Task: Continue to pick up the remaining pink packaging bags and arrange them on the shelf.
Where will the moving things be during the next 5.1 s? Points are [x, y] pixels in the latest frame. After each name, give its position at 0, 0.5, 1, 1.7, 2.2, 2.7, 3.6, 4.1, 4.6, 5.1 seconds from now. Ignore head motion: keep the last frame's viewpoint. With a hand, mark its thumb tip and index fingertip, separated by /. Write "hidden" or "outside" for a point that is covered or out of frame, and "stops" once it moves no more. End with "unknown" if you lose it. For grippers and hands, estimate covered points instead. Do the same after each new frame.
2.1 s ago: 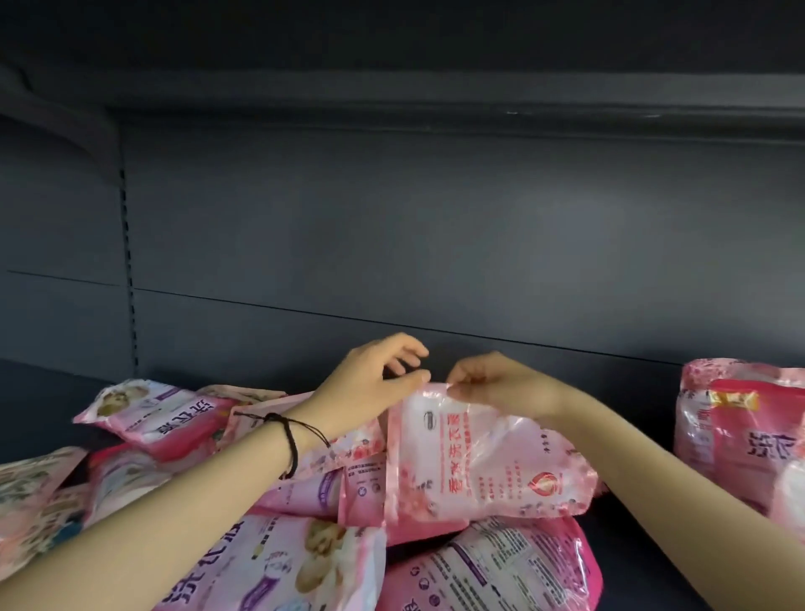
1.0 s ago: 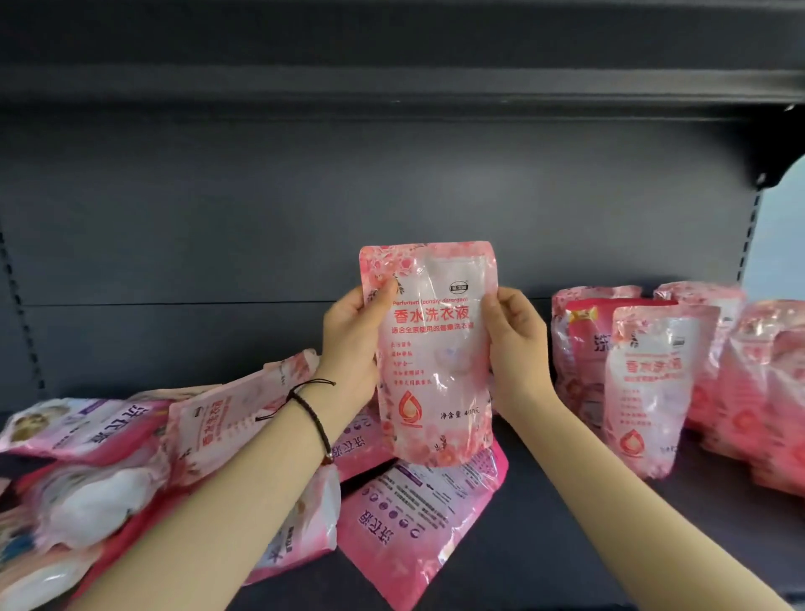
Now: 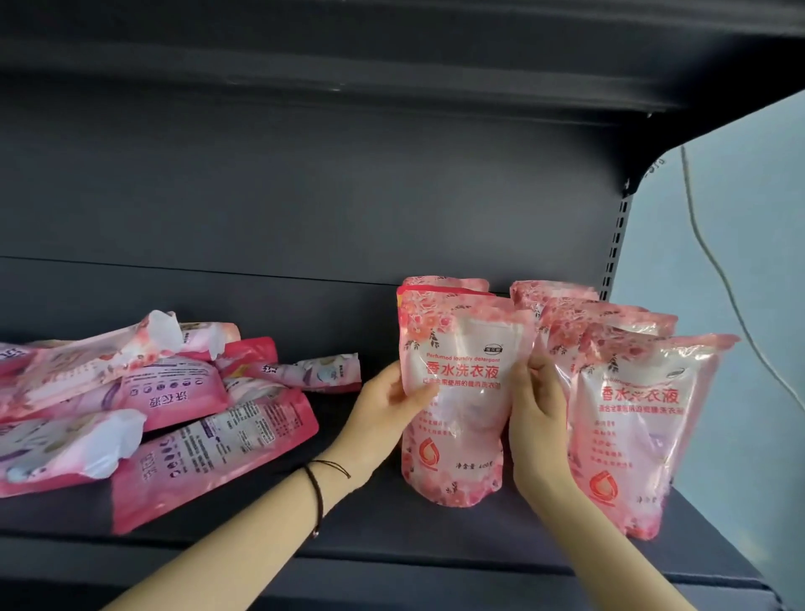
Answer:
pink detergent pouch with baby picture: [308, 373] [308, 373] [308, 373] [308, 373] [302, 365] [311, 370] [280, 347] [286, 313] [231, 303] [295, 345]
left hand: [438, 378]/[437, 354] [412, 359]/[418, 355] [227, 356]/[219, 346] [236, 383]/[244, 370] [253, 344]/[247, 348] [251, 360]/[246, 345] [238, 300]/[206, 286] [241, 273]/[226, 261] [194, 220]/[210, 247] [262, 245]/[278, 268]
right hand: [518, 363]/[505, 367] [490, 306]/[481, 269] [313, 340]/[305, 336] [276, 347]/[277, 346] [265, 314]/[265, 322] [268, 315]/[266, 324] [241, 282]/[246, 314] [307, 250]/[315, 271] [257, 229]/[257, 253] [318, 282]/[300, 289]

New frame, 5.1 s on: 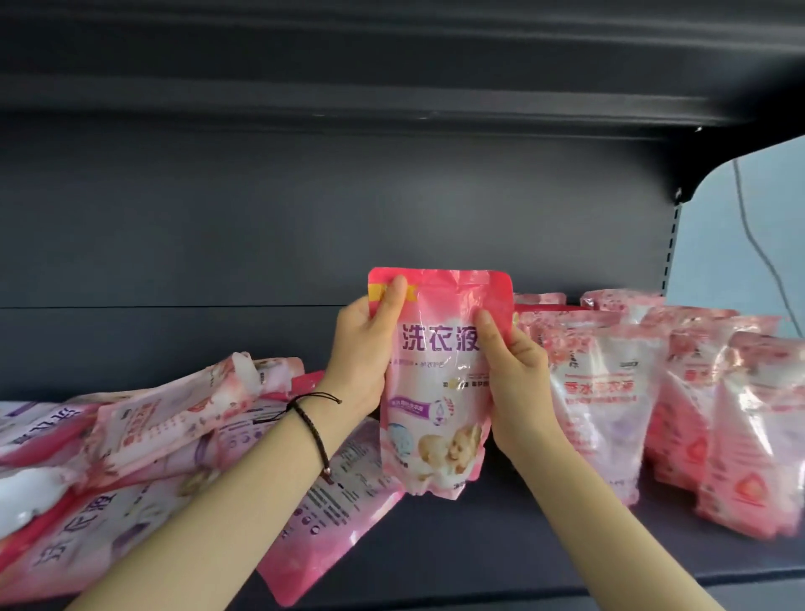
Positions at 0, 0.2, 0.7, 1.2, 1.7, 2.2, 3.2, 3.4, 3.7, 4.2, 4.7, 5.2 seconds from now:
pink detergent pouch with baby picture: [438, 378] [518, 401] [629, 442] [630, 442] [616, 442] [594, 442] [582, 435] [592, 438] [597, 435] [601, 427] [616, 418] [616, 418]
left hand: [407, 279]/[420, 301] [500, 293]/[516, 318] [632, 345]/[644, 363] [647, 417]/[625, 437] [680, 465]/[605, 395] [683, 540]/[607, 406] [655, 543]/[586, 403] [675, 559]/[586, 407] [672, 562]/[581, 411] [621, 510]/[592, 413] [446, 460]/[411, 449] [231, 433]/[206, 414]
right hand: [473, 312]/[455, 321] [572, 327]/[551, 339] [695, 373]/[693, 406] [727, 426]/[697, 453] [708, 500]/[677, 490] [675, 529]/[692, 542] [671, 539]/[652, 530] [694, 563]/[663, 499] [655, 525]/[714, 405] [673, 481]/[737, 406] [569, 457]/[545, 428] [355, 421]/[348, 398]

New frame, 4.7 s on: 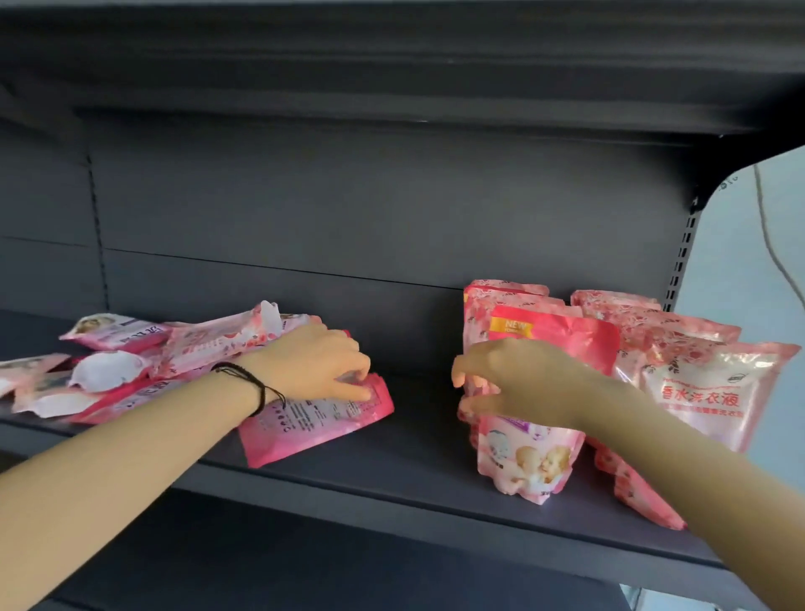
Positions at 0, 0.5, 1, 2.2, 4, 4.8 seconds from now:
pale pink floral detergent pouch: [216, 340] [216, 340] [216, 340] [228, 323] [357, 311] [357, 311]
left hand: [375, 390]/[353, 379] [238, 347]/[226, 333] [226, 306]/[227, 307] [221, 275]/[223, 267] [334, 338]/[334, 333] [229, 451]/[262, 422]
right hand: [456, 397]/[451, 378] [323, 355]/[325, 340] [278, 303]/[291, 301] [243, 297]/[245, 302] [363, 315]/[366, 310] [257, 453]/[269, 421]

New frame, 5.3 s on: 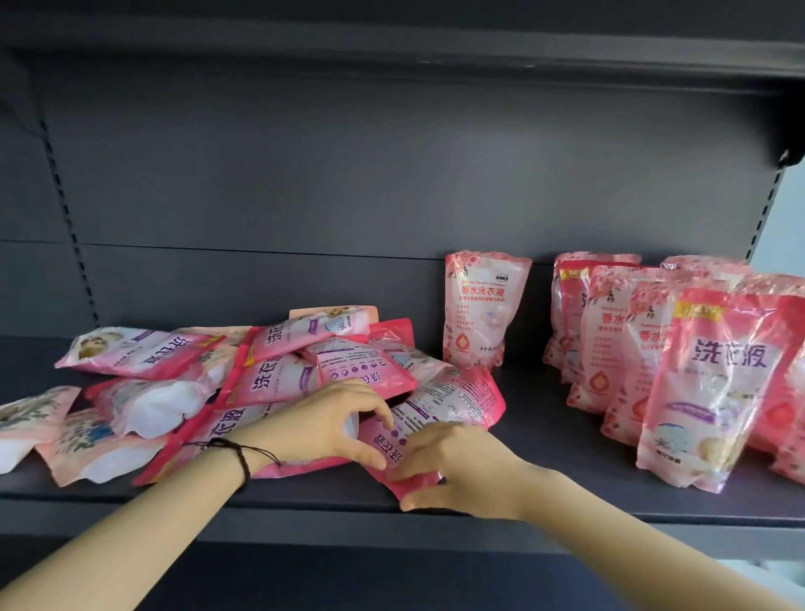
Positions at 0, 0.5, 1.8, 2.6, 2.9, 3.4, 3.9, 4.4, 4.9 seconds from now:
pink detergent pouch with baby picture: [434, 422] [427, 419] [513, 338] [485, 327] [498, 324] [489, 324] stops
pink detergent pouch with baby picture: [306, 333] [306, 333] [306, 333] [306, 333] [306, 333] [306, 333] [307, 328] [304, 315] [303, 312]
left hand: [393, 467]/[398, 430] [405, 453]/[405, 432] [539, 380]/[508, 325] [495, 370]/[455, 304] [471, 338]/[458, 297] [298, 346]/[285, 325] [272, 355]/[271, 340] [253, 301]/[251, 308] [262, 314]/[257, 283]
right hand: [397, 501]/[385, 480] [437, 400]/[439, 411] [550, 350]/[543, 337] [517, 337]/[511, 328] [526, 313]/[546, 267] [408, 315]/[391, 299] [298, 294]/[295, 293] [272, 289]/[280, 312] [278, 291]/[292, 303]

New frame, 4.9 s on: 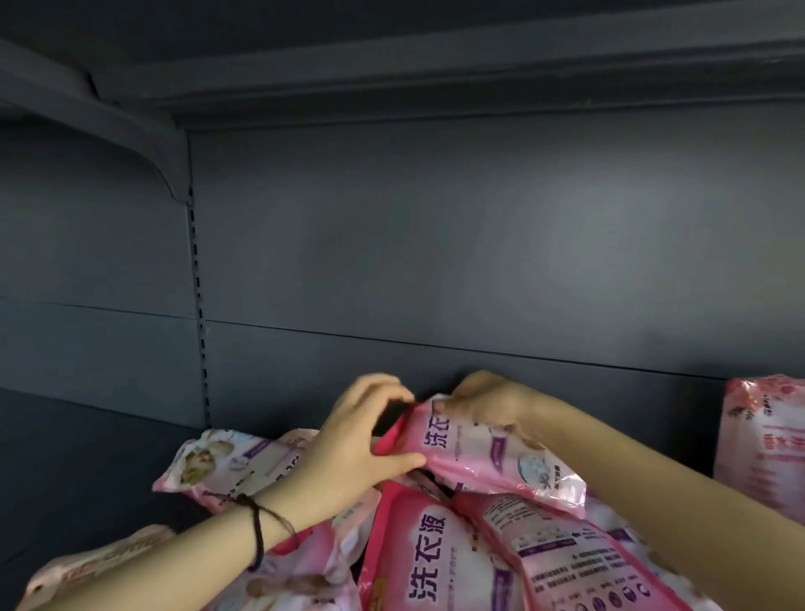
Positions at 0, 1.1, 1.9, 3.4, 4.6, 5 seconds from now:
pink detergent pouch with baby picture: [481, 451] [739, 441] outside outside stops
pink detergent pouch with baby picture: [572, 561] [572, 561] [572, 561] [572, 561] [560, 516] [514, 444]
left hand: [426, 457]/[418, 402] [697, 294]/[699, 312] outside outside outside/[569, 489] [498, 422]/[495, 409]
right hand: [431, 403]/[451, 424] [773, 353]/[757, 335] outside outside [611, 472]/[600, 475] [550, 384]/[561, 369]

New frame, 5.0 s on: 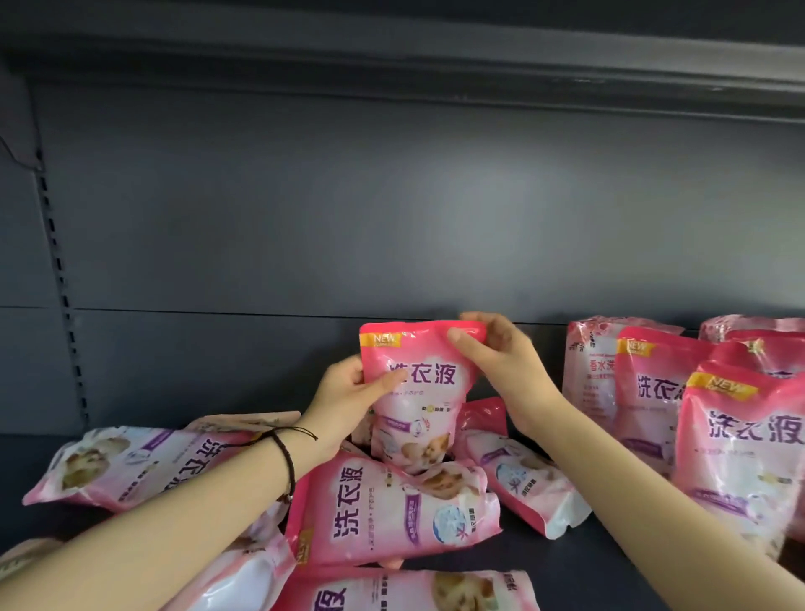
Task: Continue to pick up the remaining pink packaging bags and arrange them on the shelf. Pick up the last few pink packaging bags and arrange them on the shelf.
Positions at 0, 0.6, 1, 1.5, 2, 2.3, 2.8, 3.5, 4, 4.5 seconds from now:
pink detergent pouch with baby picture: [419, 393] [451, 332] [594, 388] outside outside outside outside stops
pink detergent pouch with baby picture: [518, 469] [518, 469] [518, 469] [518, 469] [518, 469] [518, 469] [518, 469] [518, 469] [517, 476] [521, 406]
left hand: [404, 373]/[401, 364] [414, 271]/[429, 279] [567, 297]/[565, 330] outside outside outside [567, 497]/[530, 458] [448, 415]/[439, 399] [461, 423]/[448, 410] [475, 326]/[473, 328]
right hand: [445, 335]/[453, 324] [506, 286]/[507, 309] [703, 329]/[685, 343] outside outside outside [671, 469]/[628, 426] [499, 399]/[497, 388] [479, 409]/[483, 404] [525, 315]/[543, 316]

